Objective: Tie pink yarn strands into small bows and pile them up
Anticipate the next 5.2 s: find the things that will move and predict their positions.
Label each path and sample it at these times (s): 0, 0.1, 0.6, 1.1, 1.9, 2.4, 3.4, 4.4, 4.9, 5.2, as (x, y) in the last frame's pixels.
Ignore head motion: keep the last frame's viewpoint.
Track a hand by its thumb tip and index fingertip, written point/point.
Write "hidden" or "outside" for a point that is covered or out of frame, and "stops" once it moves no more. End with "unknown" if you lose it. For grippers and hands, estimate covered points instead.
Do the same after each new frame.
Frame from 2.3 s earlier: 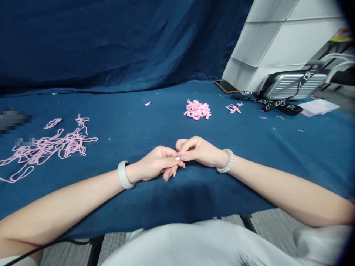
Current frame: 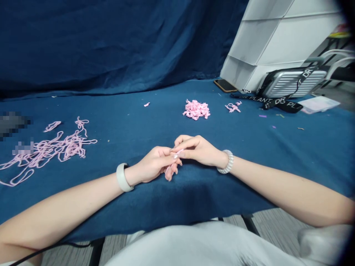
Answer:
short pink yarn strand: (178, 154) (176, 154) (176, 164) (178, 164) (181, 148) (182, 152) (176, 152) (174, 144) (177, 147) (169, 142)
left hand: (181, 156)/(180, 164) (181, 155)/(180, 162) (185, 163)/(185, 163) (185, 160)/(181, 164) (178, 156)/(181, 157) (177, 166)/(178, 164) (175, 155)/(178, 157) (176, 152)/(174, 149) (178, 152)/(176, 150) (172, 148)/(172, 145)
right hand: (177, 156)/(172, 153) (177, 153)/(173, 154) (178, 151)/(178, 153) (182, 148)/(181, 150) (185, 139)/(185, 142) (183, 139)/(186, 143) (178, 146)/(179, 152) stops

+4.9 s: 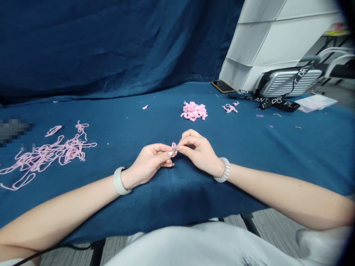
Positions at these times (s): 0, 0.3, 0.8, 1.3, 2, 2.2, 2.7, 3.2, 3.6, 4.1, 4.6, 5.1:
short pink yarn strand: (174, 149) (167, 144) (170, 144) (173, 152) (174, 154) (175, 157) (174, 158) (172, 156) (171, 154) stops
left hand: (175, 154)/(174, 152) (170, 150)/(170, 147) (171, 150)/(171, 149) (174, 151)/(174, 151) (179, 158)/(177, 157) (181, 162)/(178, 162) (177, 157)/(171, 159) (174, 153)/(171, 155) (174, 150)/(170, 153) stops
right hand: (177, 147)/(177, 150) (176, 148)/(177, 151) (174, 149)/(175, 152) (176, 147)/(176, 150) (174, 151)/(175, 154) (172, 155)/(174, 157) (174, 144)/(174, 154) (173, 151)/(179, 156) (175, 150)/(176, 156) (174, 150)/(177, 156) (173, 152)/(174, 157) (176, 154)/(174, 159)

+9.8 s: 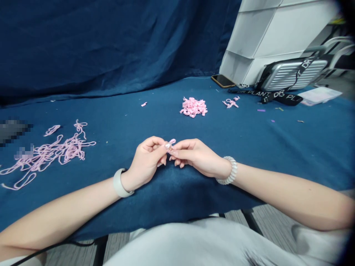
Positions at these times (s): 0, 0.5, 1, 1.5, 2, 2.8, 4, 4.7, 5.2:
short pink yarn strand: (171, 145) (171, 147) (173, 152) (173, 153) (171, 153) (173, 155) (176, 166) (176, 181) (173, 179)
left hand: (170, 144)/(166, 148) (171, 146)/(167, 150) (174, 149)/(168, 154) (174, 149)/(170, 153) (173, 148)/(170, 152) (175, 152)/(169, 156) (180, 158)/(175, 166) (179, 152)/(174, 157) (180, 155)/(175, 159)
right hand: (170, 153)/(170, 155) (169, 157)/(170, 157) (176, 148)/(176, 153) (173, 148)/(177, 154) (178, 153)/(176, 160) (182, 154)/(180, 155) (182, 167)/(177, 166) (183, 181)/(183, 186) (181, 178)/(184, 186)

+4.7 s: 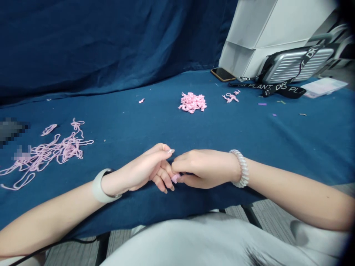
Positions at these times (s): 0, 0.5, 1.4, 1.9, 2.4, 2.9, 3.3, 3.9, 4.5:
short pink yarn strand: (175, 178) (172, 177) (174, 154) (173, 155) (174, 154) (174, 156) (175, 157) (174, 158) (172, 155)
left hand: (177, 149)/(173, 154) (179, 152)/(174, 156) (174, 162)/(173, 162) (173, 161)/(169, 156) (172, 159)/(171, 154) (168, 160)/(172, 158) (171, 160)/(173, 158) (170, 159)/(170, 160) (171, 156)/(169, 159)
right hand: (182, 178)/(182, 184) (179, 176)/(183, 183) (173, 153)/(178, 159) (171, 157)/(175, 159) (174, 155)/(176, 159) (173, 156)/(176, 161) (173, 158)/(177, 162) (173, 159)/(177, 163) (170, 154)/(178, 160)

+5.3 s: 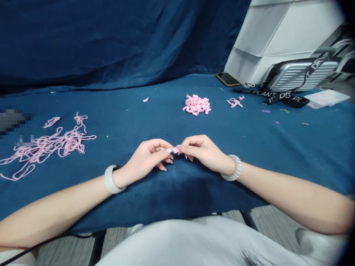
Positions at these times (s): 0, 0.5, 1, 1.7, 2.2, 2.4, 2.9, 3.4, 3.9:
left hand: (173, 150)/(174, 152) (171, 147)/(167, 152) (171, 148)/(166, 152) (171, 149)/(165, 152) (165, 142)/(168, 146) (173, 151)/(172, 150) (174, 150)/(171, 154) (174, 146)/(171, 150) (168, 142)/(166, 147)
right hand: (177, 148)/(182, 156) (177, 147)/(182, 156) (175, 148)/(170, 146) (172, 154)/(172, 159) (172, 157)/(178, 160) stops

